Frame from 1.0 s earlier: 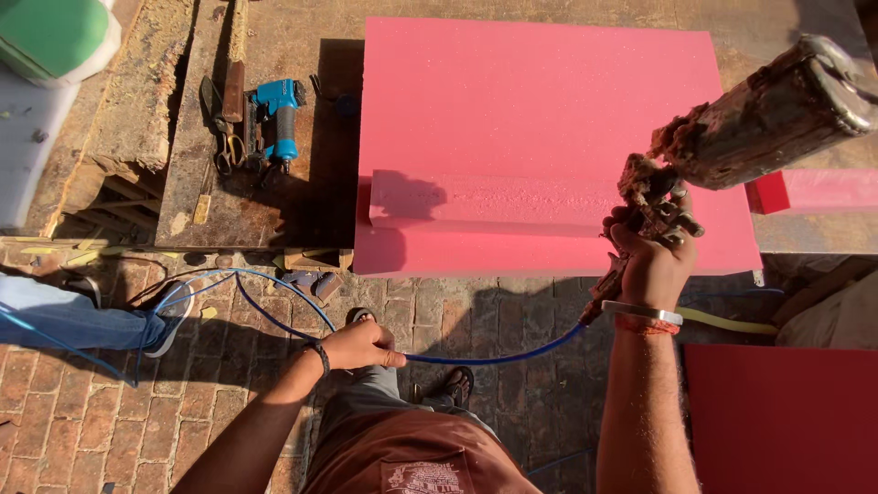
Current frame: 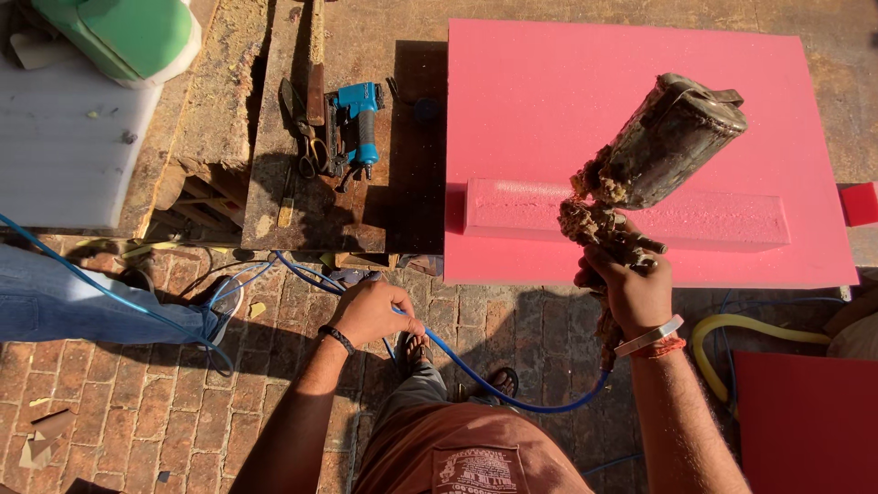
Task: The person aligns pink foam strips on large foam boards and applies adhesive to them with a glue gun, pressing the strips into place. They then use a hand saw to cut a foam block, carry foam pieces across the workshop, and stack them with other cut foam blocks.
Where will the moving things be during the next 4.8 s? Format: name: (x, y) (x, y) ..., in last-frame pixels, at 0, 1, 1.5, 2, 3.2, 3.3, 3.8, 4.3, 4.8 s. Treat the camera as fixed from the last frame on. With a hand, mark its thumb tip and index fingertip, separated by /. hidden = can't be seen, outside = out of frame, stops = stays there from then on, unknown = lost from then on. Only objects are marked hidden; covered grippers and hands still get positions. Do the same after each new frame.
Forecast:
glue spray gun with metal canister: (642, 172) (867, 202) outside outside (631, 203) (654, 205) (845, 279) outside outside
blue air hose: (453, 358) (569, 379) (618, 385) (614, 410) (426, 393) (430, 391) (510, 406) (602, 440) (610, 476)
left hand: (423, 331)/(407, 323) (532, 361)/(513, 349) (580, 371)/(559, 361) (576, 388)/(555, 373) (393, 365)/(383, 338) (397, 365)/(387, 339) (480, 379)/(470, 353) (572, 416)/(557, 384) (585, 445)/(570, 411)
right hand: (595, 248)/(598, 223) (780, 261)/(790, 243) outside (867, 322)/(868, 312) (572, 284)/(592, 245) (589, 285)/(610, 248) (737, 341)/(765, 308) outside (809, 450)/(831, 422)

